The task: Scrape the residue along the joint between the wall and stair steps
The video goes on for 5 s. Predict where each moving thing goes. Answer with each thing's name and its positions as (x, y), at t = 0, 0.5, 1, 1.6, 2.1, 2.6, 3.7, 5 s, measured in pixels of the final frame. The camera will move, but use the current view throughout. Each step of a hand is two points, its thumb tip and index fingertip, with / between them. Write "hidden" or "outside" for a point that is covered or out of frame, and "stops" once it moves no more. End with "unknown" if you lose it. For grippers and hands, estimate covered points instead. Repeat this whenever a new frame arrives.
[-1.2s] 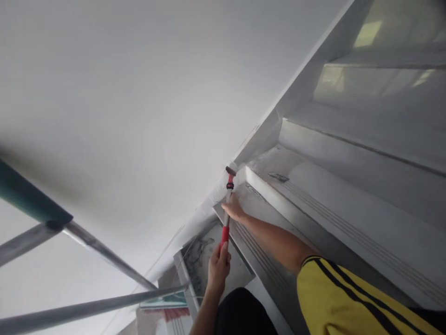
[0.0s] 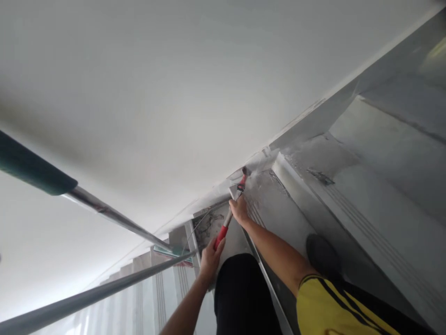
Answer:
red-handled metal scraper: (231, 212) (234, 213) (233, 213) (249, 201) (254, 195) (252, 203) (255, 197) (264, 193)
left hand: (222, 240)/(221, 242) (226, 241)/(224, 246) (229, 243)/(228, 250) (242, 234)/(240, 241) (247, 230)/(245, 236) (252, 235)/(251, 239) (252, 223)/(249, 227) (259, 226)/(256, 225)

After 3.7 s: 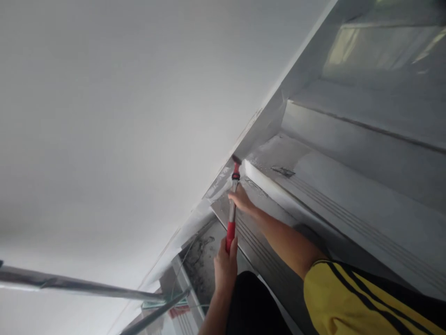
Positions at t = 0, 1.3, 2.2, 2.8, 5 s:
red-handled metal scraper: (233, 207) (241, 200) (218, 235) (226, 212) (208, 239)
left hand: (235, 234)/(235, 239) (244, 234)/(243, 235) (222, 262)/(221, 266) (226, 254)/(226, 258) (206, 275)/(207, 277)

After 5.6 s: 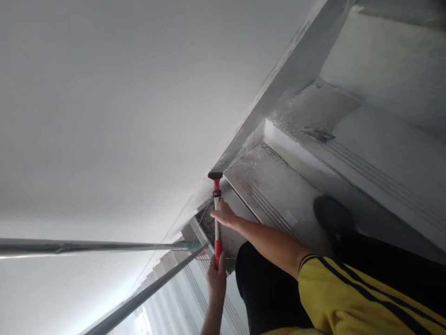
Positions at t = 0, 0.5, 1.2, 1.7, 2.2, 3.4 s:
red-handled metal scraper: (217, 221) (226, 212) (238, 191) (244, 190) stops
left hand: (224, 246)/(223, 249) (228, 240)/(228, 243) (240, 223)/(240, 227) (247, 216)/(246, 220) (249, 214)/(249, 220) (251, 214)/(251, 220)
right hand: (216, 209)/(219, 201) (221, 201)/(223, 195) (233, 185)/(235, 178) (240, 179)/(241, 170) stops

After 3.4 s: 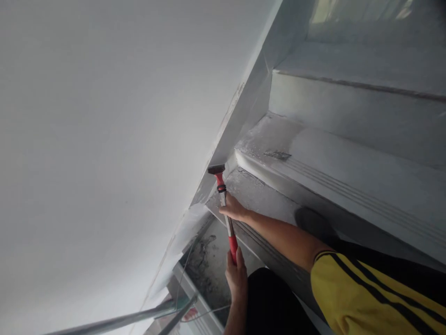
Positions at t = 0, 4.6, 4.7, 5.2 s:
red-handled metal scraper: (227, 217) (269, 244) (268, 237) (216, 253)
left hand: (237, 245)/(239, 252) (99, 220)/(61, 226) (159, 225)/(140, 223) (223, 263)/(216, 259)
right hand: (222, 207)/(223, 198) (266, 244)/(263, 237) (262, 235)/(260, 231) (212, 242)/(211, 246)

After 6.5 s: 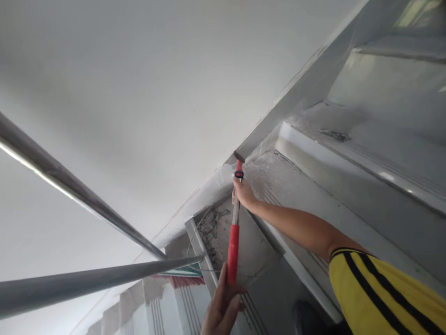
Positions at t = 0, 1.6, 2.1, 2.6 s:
red-handled metal scraper: (236, 212) (248, 197) (227, 222) (230, 213)
right hand: (232, 177)/(232, 187) (250, 158)/(250, 167) (224, 188)/(226, 198) (224, 186)/(225, 197)

